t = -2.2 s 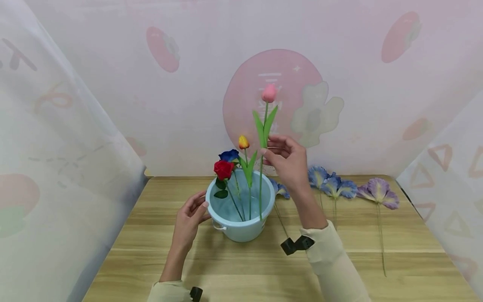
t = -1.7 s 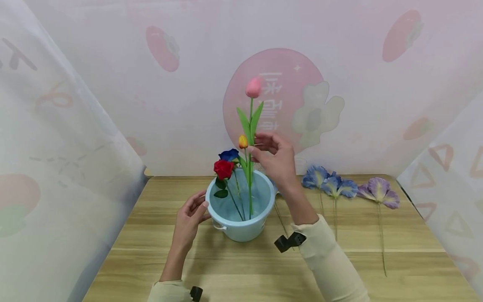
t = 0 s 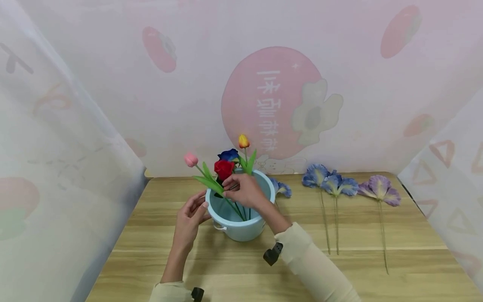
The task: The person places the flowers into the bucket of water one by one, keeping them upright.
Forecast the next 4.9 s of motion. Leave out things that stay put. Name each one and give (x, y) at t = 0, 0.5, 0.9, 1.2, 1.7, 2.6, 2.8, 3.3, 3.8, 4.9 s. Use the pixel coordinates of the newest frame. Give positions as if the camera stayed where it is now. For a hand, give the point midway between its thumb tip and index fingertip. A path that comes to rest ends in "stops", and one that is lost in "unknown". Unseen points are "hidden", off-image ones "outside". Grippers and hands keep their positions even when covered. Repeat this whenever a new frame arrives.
blue iris: (280, 190) (280, 190) (280, 190) (280, 190) (280, 190) (280, 190) (280, 190) (281, 190) (281, 191) (292, 163)
right hand: (215, 190) (225, 185) (251, 180) (270, 183) (277, 188) (274, 201) (271, 203) (268, 206) (268, 208) (280, 185)

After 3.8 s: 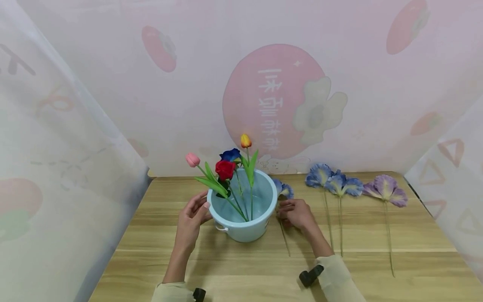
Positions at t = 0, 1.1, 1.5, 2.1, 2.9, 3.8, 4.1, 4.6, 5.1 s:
blue iris: (281, 191) (294, 163) (279, 147) (244, 138) (229, 147) (226, 160) stops
right hand: (270, 208) (282, 185) (267, 171) (238, 162) (226, 168) (227, 182) (226, 183) (233, 179) (267, 176)

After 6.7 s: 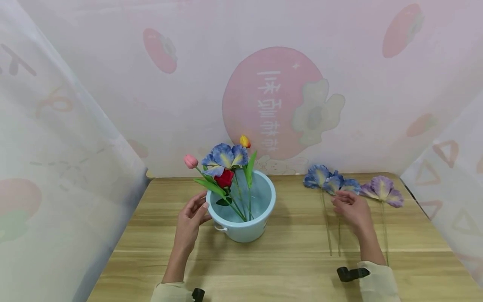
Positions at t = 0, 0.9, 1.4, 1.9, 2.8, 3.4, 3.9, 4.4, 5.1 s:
blue iris: (341, 186) (341, 189) (345, 177) (340, 161) (299, 131) (260, 128) (242, 128) (236, 141) (232, 154)
right hand: (324, 194) (327, 204) (329, 195) (328, 186) (287, 160) (253, 156) (238, 155) (231, 165) (231, 177)

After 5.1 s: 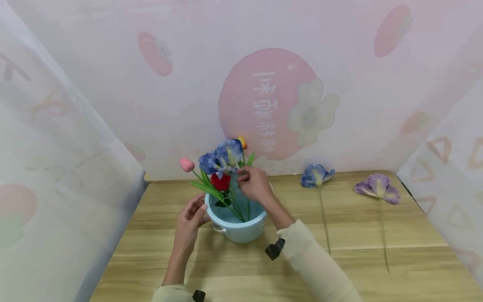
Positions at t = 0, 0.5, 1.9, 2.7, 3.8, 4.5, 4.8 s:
right hand: (229, 179) (233, 176) (288, 184) (318, 191) (316, 202) (311, 205) (311, 205)

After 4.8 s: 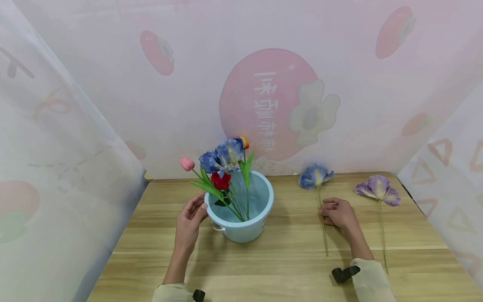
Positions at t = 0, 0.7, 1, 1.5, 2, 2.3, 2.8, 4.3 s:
blue iris: (316, 178) (316, 162) (313, 155) (301, 142) (282, 119) (268, 113) (240, 113) (214, 149)
right hand: (311, 205) (308, 195) (304, 191) (291, 184) (273, 166) (260, 161) (243, 158) (225, 182)

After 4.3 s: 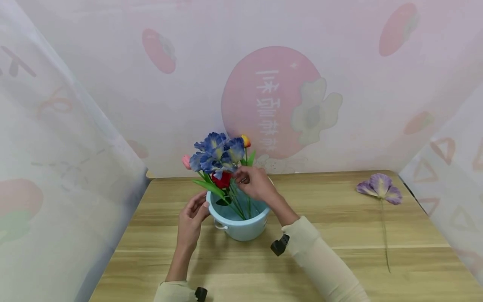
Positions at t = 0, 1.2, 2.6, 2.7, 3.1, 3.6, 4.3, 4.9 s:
right hand: (227, 181) (244, 179) (316, 189) (323, 188) (349, 190) (370, 196) (376, 210) (370, 212)

